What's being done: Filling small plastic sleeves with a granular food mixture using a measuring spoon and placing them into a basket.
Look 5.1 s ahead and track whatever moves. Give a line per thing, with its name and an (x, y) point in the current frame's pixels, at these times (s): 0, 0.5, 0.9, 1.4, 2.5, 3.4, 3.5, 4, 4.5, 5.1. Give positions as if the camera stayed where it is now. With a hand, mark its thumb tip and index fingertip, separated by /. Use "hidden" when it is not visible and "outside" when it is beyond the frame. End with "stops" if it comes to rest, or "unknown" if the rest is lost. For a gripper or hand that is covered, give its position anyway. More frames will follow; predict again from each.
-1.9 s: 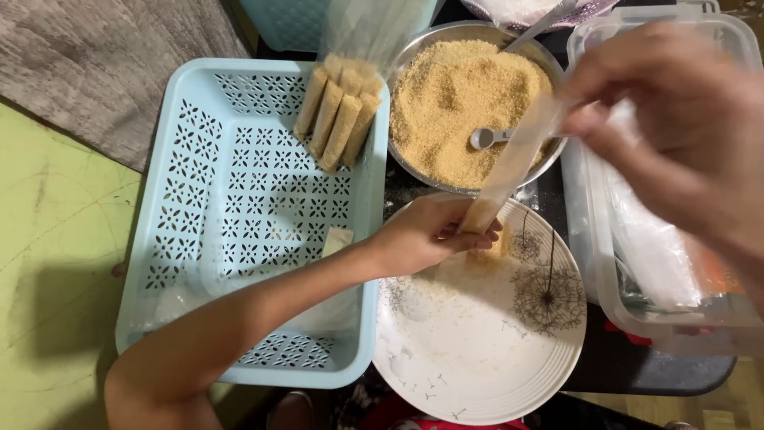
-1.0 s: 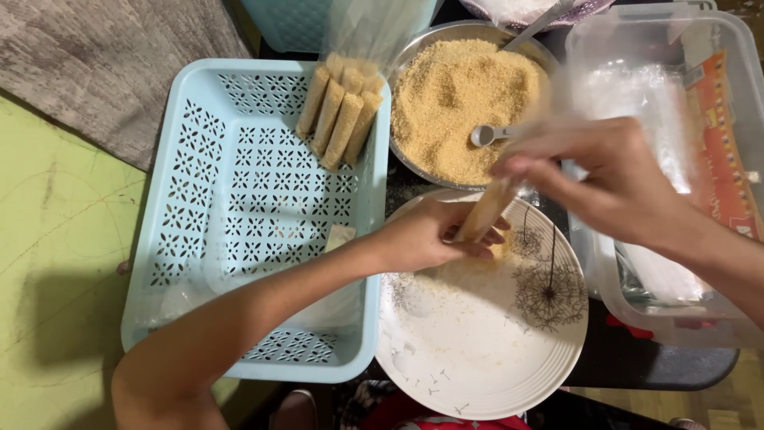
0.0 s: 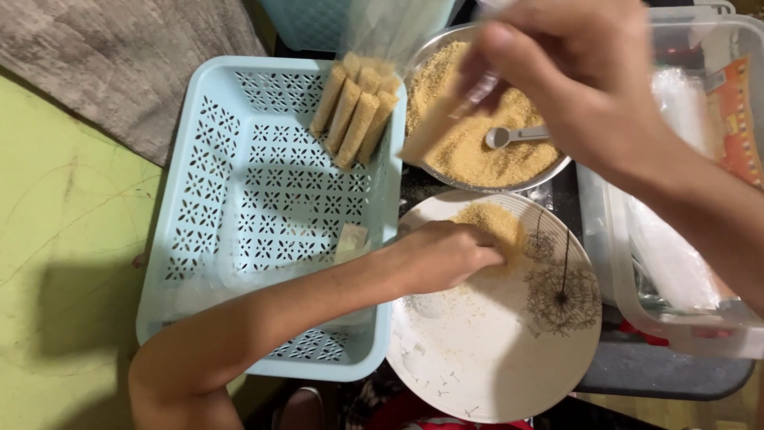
filled clear plastic sleeve: (439, 122) (382, 124) stops
clear plastic sleeve: hidden hidden hidden hidden (352, 242) (445, 221) (477, 217) (502, 209) (485, 295) (495, 275)
left hand: (459, 256)/(492, 268) (462, 251)/(493, 267) (464, 253)/(480, 265) (467, 247)/(500, 249) (393, 161)/(400, 142) (426, 200)/(441, 210) (453, 228)/(459, 210) (418, 191)/(431, 180) (453, 218)/(485, 186) (478, 209)/(481, 171)
right hand: (481, 31)/(459, 68) (397, 66)/(389, 81) (467, 100)/(461, 109) (517, 251)/(541, 251) (369, 245)/(352, 245) (469, 222)/(468, 223) (518, 210)/(511, 209) (581, 236)/(591, 249) (491, 279)/(530, 272) (496, 252)/(495, 263)

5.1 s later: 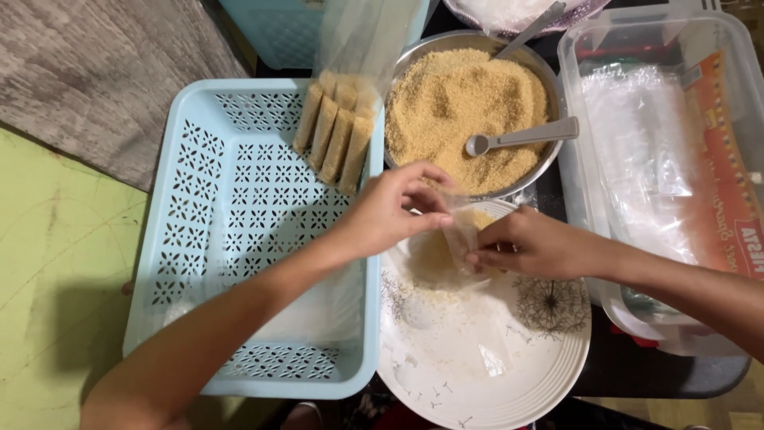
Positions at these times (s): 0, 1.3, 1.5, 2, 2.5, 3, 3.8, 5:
clear plastic sleeve: (474, 287) (448, 297) (447, 301) (441, 301) (442, 299) (442, 298) (446, 295) (448, 293)
gray measuring spoon: (522, 136) (522, 136) (520, 137) (497, 84) (495, 137) (502, 147) (539, 178) (522, 199)
left hand: (452, 223)/(454, 184) (480, 268)/(484, 242) (482, 275)/(481, 254) (478, 275)/(478, 254) (477, 266)/(480, 247) (474, 257)/(472, 240) (473, 255)/(471, 235) (473, 256)/(472, 231)
right hand: (476, 263)/(477, 273) (495, 207)/(489, 199) (530, 138)/(522, 124) (543, 79)/(509, 73) (519, 138)/(498, 130) (504, 144)/(502, 141) (544, 188)/(535, 161) (535, 192)/(530, 187)

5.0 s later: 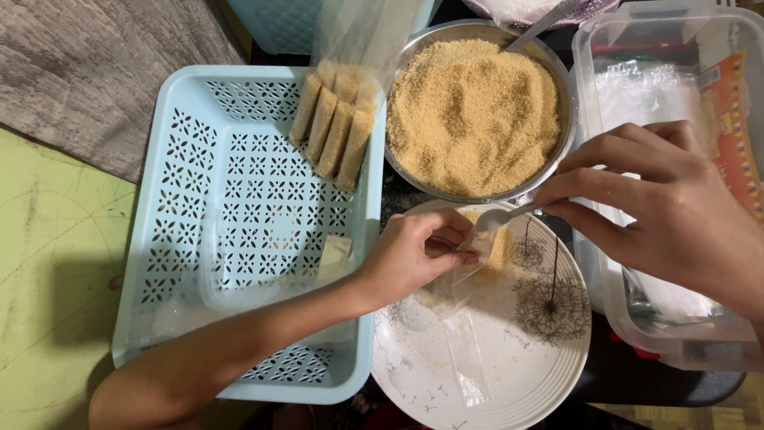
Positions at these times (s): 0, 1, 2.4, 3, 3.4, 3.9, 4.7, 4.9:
clear plastic sleeve: (449, 301) (451, 300) (457, 298) (461, 297) stops
gray measuring spoon: (530, 207) (537, 163) (529, 153) (515, 152) (543, 187) (530, 202) (538, 130) (508, 164)
right hand: (545, 202)/(541, 197) (528, 178)/(527, 158) (534, 159)/(526, 147) (511, 161)/(505, 143) (538, 207)/(527, 179) (537, 207)/(528, 199) (554, 131)/(539, 121) (501, 173)/(495, 159)

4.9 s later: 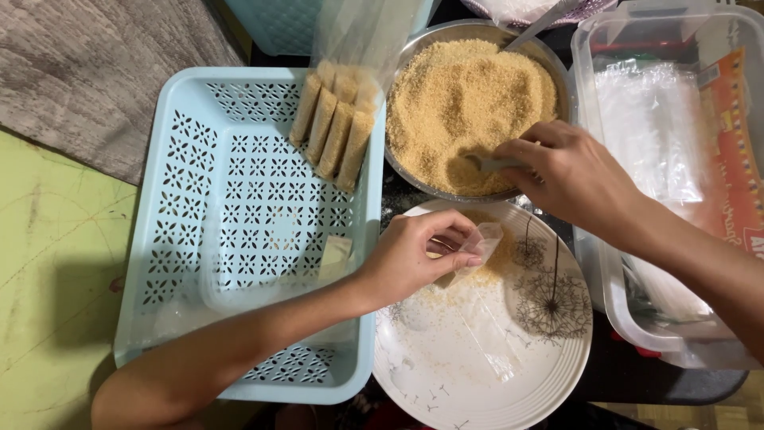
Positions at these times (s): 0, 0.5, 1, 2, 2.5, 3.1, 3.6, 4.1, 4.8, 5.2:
gray measuring spoon: (507, 164) (528, 164) (530, 199) (506, 144) (522, 165) (530, 198) (523, 206) (499, 150) (534, 183) (529, 198)
right hand: (501, 172)/(495, 159) (527, 177)/(514, 157) (536, 206)/(527, 195) (523, 148)/(501, 132) (518, 176)/(507, 158) (534, 210)/(522, 194) (535, 209)/(527, 196) (502, 155)/(476, 137) (528, 198)/(514, 178) (537, 207)/(522, 194)

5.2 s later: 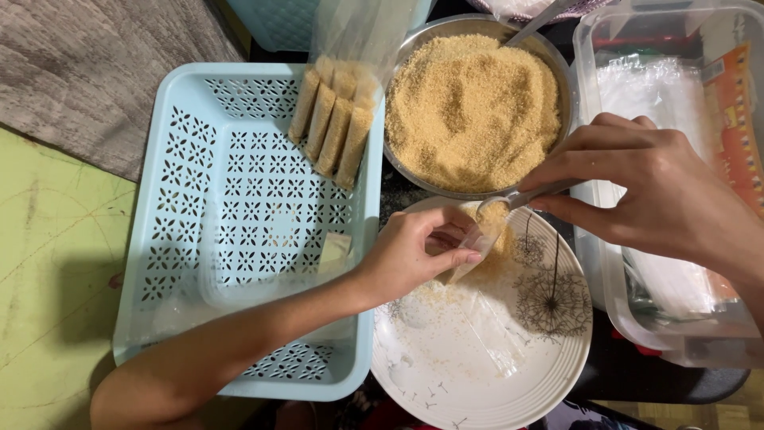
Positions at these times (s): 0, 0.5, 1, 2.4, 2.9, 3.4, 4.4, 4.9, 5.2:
gray measuring spoon: (528, 196) (522, 205) (517, 124) (530, 193) (520, 201) (522, 155) (528, 182) (524, 201) (519, 208)
right hand: (536, 205)/(521, 191) (535, 209)/(527, 196) (534, 122)/(521, 109) (536, 202)/(516, 186) (535, 204)/(516, 192) (531, 159)/(515, 138) (538, 187)/(514, 170) (551, 202)/(529, 186) (549, 196)/(528, 196)

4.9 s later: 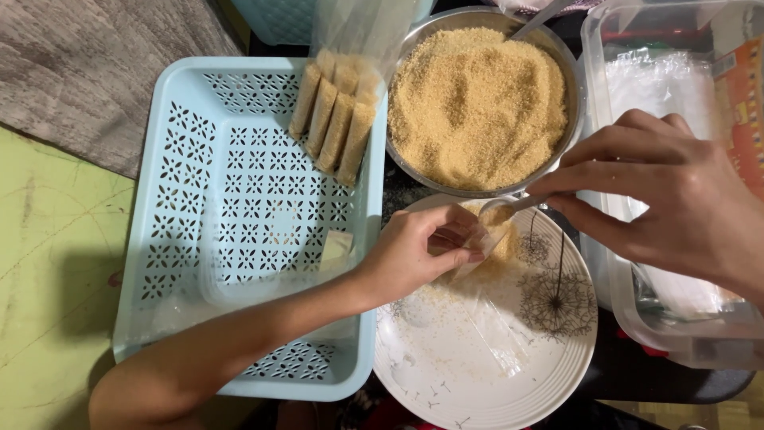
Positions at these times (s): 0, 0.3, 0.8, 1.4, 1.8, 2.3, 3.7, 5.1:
gray measuring spoon: (530, 201) (526, 207) (507, 132) (524, 156) (543, 196) (530, 212) (549, 148) (532, 148)
left hand: (474, 258)/(483, 237) (473, 259)/(479, 235) (483, 272)/(488, 245) (480, 264)/(488, 238) stops
right hand: (558, 201)/(536, 185) (556, 196)/(535, 195) (533, 145)/(508, 122) (529, 166)/(512, 147) (553, 206)/(536, 183) (546, 209)/(535, 199) (544, 156)/(541, 142) (544, 148)/(534, 137)

